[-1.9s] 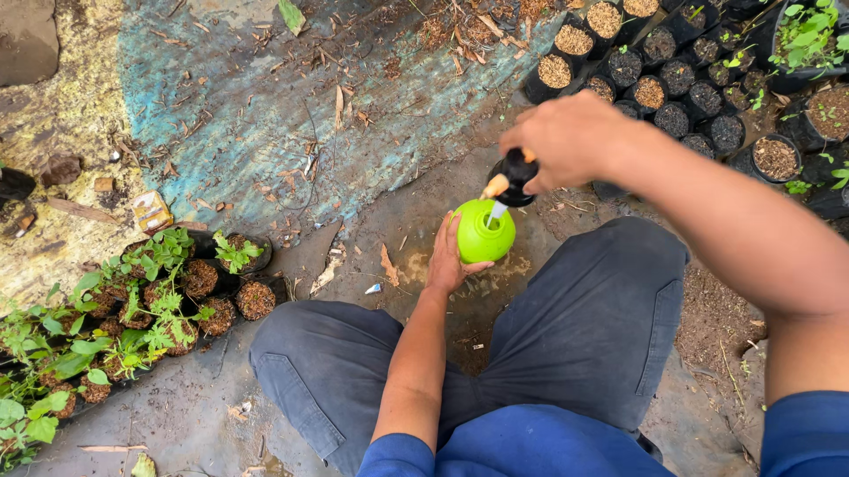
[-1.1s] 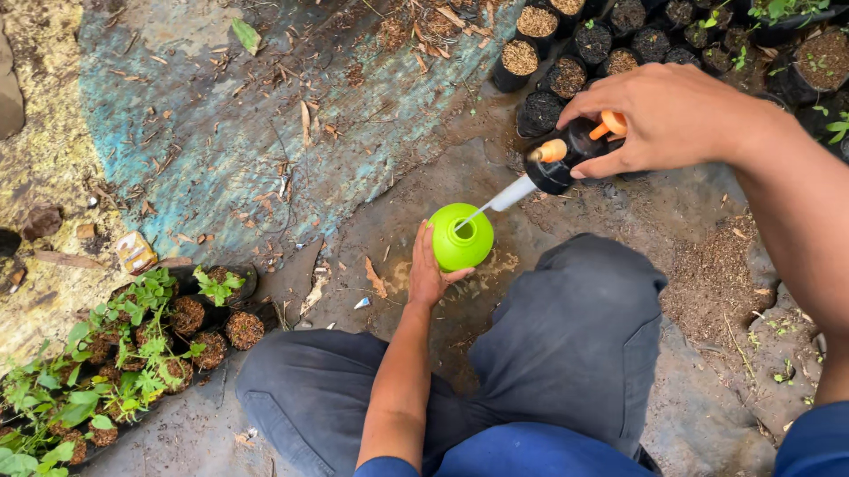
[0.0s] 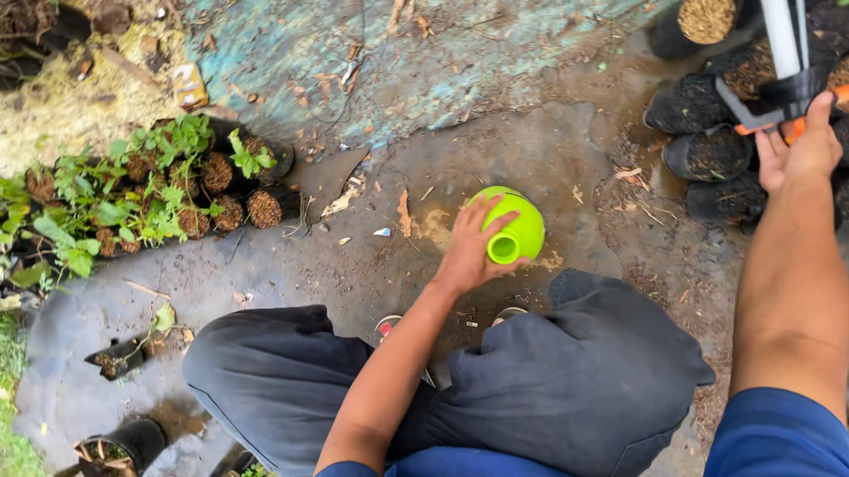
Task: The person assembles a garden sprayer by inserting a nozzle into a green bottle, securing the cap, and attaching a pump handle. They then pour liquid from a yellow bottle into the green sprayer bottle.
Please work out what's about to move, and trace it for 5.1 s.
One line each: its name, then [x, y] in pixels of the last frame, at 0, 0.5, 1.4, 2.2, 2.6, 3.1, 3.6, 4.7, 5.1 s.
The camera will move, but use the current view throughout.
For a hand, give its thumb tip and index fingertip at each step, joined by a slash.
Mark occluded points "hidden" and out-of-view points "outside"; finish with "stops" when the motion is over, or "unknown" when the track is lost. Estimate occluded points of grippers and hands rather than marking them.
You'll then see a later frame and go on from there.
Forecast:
lime green sprayer bottle: [508, 227] [503, 228] [313, 164] [273, 169] [289, 182] [259, 213] [253, 215] [411, 197] [433, 196]
black and orange pump head with white tube: [792, 90] [778, 106] stops
purple pump head with black tube: hidden hidden hidden hidden outside outside outside [450, 255] [449, 217]
left hand: [525, 262]/[517, 214] [518, 255]/[507, 211] [311, 150]/[277, 119] [210, 193]/[196, 150] [255, 167]/[230, 139] [267, 204]/[224, 184] [256, 205]/[216, 185] [433, 200]/[410, 168] [465, 205]/[439, 163]
right hand: [834, 75]/[799, 93] [798, 167]/[821, 165] [542, 125]/[555, 91] [379, 156]/[344, 68] [392, 43]/outside outside outside [440, 260]/[518, 189] [439, 233]/[518, 167]

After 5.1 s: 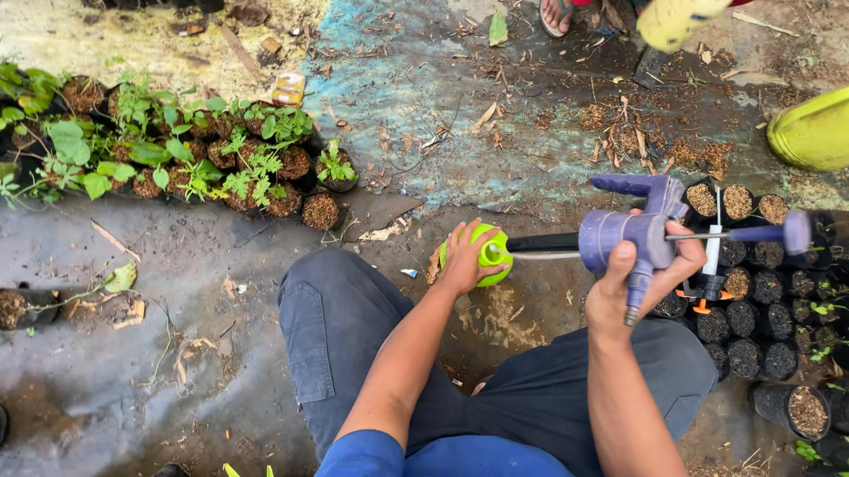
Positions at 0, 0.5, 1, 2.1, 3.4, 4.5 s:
purple pump head with black tube: [626, 242] [585, 246] [521, 247] [497, 248] [499, 243] [504, 242]
left hand: [505, 270]/[496, 231] [510, 274]/[498, 228] [506, 272]/[497, 225] [507, 274]/[491, 223] [489, 266]/[483, 220] [478, 263]/[492, 224]
right hand: [623, 249]/[664, 231] [571, 247]/[617, 233] [500, 257]/[544, 234] [513, 264]/[492, 227] [486, 264]/[504, 235] [490, 254]/[508, 246]

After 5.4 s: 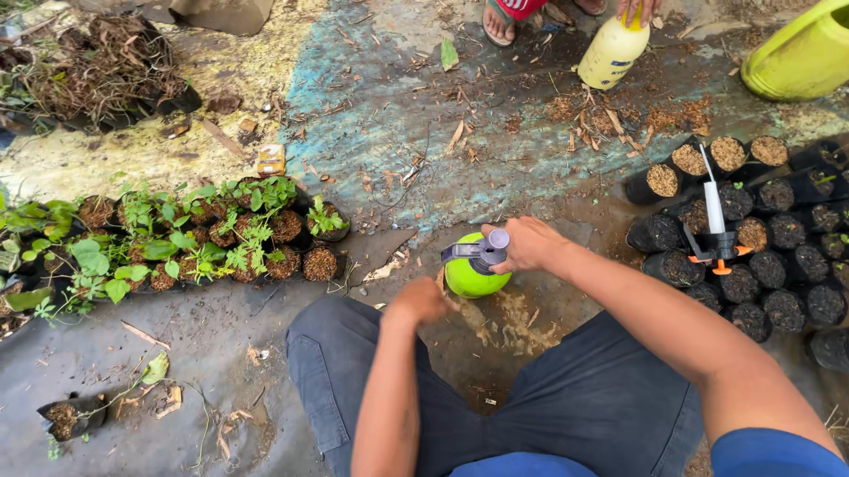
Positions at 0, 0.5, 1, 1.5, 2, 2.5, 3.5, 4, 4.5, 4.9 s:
left hand: [454, 306]/[437, 291] [493, 272]/[476, 240] [503, 280]/[462, 243] [498, 280]/[476, 241] [489, 274]/[479, 233] [465, 280]/[462, 240] [495, 288]/[447, 249] [494, 271]/[469, 239] stops
right hand: [493, 273]/[488, 236] [517, 269]/[518, 232] [503, 271]/[500, 237] [504, 267]/[507, 236] [512, 248]/[475, 244] [508, 260]/[482, 243] [485, 271]/[494, 238] [488, 266]/[504, 234] [497, 272]/[481, 233] [487, 276]/[486, 240]

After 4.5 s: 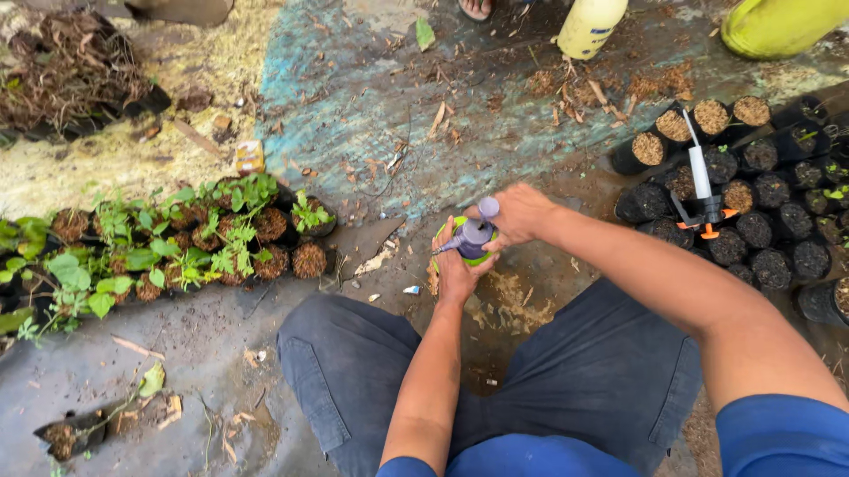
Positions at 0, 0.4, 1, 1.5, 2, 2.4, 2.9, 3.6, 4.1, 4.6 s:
purple pump head with black tube: [475, 235] [475, 235] [475, 236] [475, 237] [475, 234] [479, 238] [479, 241] [488, 215] [528, 178] [538, 182]
left hand: [491, 256]/[452, 220] [491, 255]/[458, 222] [486, 258]/[455, 225] [493, 257]/[459, 225] [489, 258]/[459, 224] [492, 257]/[461, 221] [488, 260]/[465, 221] [490, 260]/[461, 220] [499, 246]/[482, 214] [489, 251]/[469, 220]
right hand: [489, 254]/[470, 216] [480, 259]/[476, 223] [471, 256]/[483, 224] [481, 259]/[482, 226] [468, 258]/[487, 224] [505, 232]/[462, 223] [503, 229]/[456, 231] [504, 225]/[487, 194] [537, 183]/[555, 154] [540, 196]/[559, 161]

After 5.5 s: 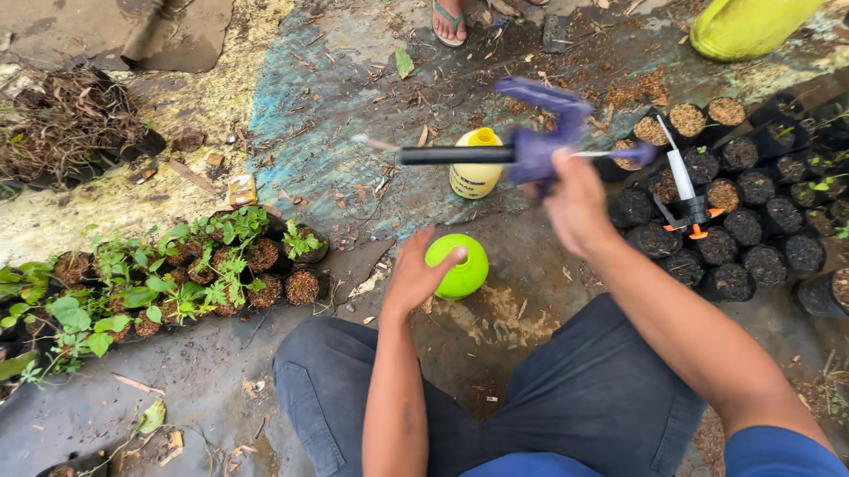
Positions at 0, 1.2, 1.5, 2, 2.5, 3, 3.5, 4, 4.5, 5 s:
lime green sprayer bottle: [456, 266] [456, 266] [456, 266] [456, 266] [456, 266] [456, 266] [439, 260] [449, 243] [417, 255] [452, 238]
purple pump head with black tube: [536, 151] [296, 224] [281, 245] [285, 243] [280, 241] [288, 235] [277, 238] [244, 256] [233, 266] [241, 258]
pale yellow sprayer bottle: [476, 164] [476, 164] [467, 169] [424, 186] [378, 281] stops
left hand: [456, 250]/[429, 225] [239, 244]/[258, 249] [217, 266]/[239, 269] [219, 266]/[242, 269] [219, 266]/[241, 269] [230, 253]/[249, 254] [221, 254]/[243, 259] [191, 277]/[216, 278] [177, 290]/[203, 291] [186, 277]/[214, 278]
right hand: [559, 157]/[545, 157] [495, 185]/[497, 140] [457, 170]/[477, 140] [432, 204]/[435, 176] [374, 286]/[372, 256] [448, 279]/[493, 234] [424, 265]/[422, 237] [410, 274]/[406, 244] [416, 268]/[401, 239] [429, 275]/[413, 242]

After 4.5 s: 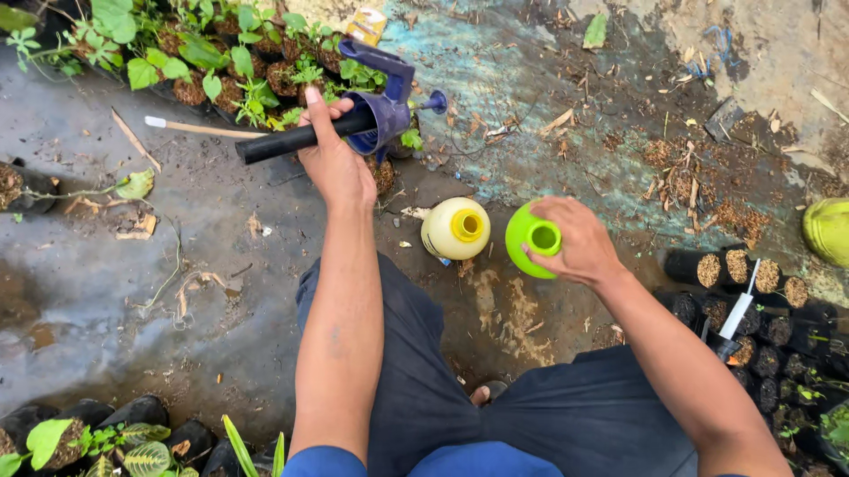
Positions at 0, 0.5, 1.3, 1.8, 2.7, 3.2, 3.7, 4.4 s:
lime green sprayer bottle: [541, 238] [566, 241] [558, 229] [564, 228] [558, 247] outside outside [584, 245]
purple pump head with black tube: [377, 118] [393, 117] [391, 117] [387, 118] [408, 95] [423, 104] [438, 113] [412, 126]
left hand: [308, 98]/[328, 118] [329, 93]/[350, 114] [328, 94]/[348, 115] [323, 96]/[345, 117] [394, 56]/[399, 58] unknown
right hand: [526, 247]/[534, 212] [514, 255]/[519, 215] [493, 242]/[500, 210] [494, 241]/[505, 211] [541, 229]/[557, 200] outside unknown

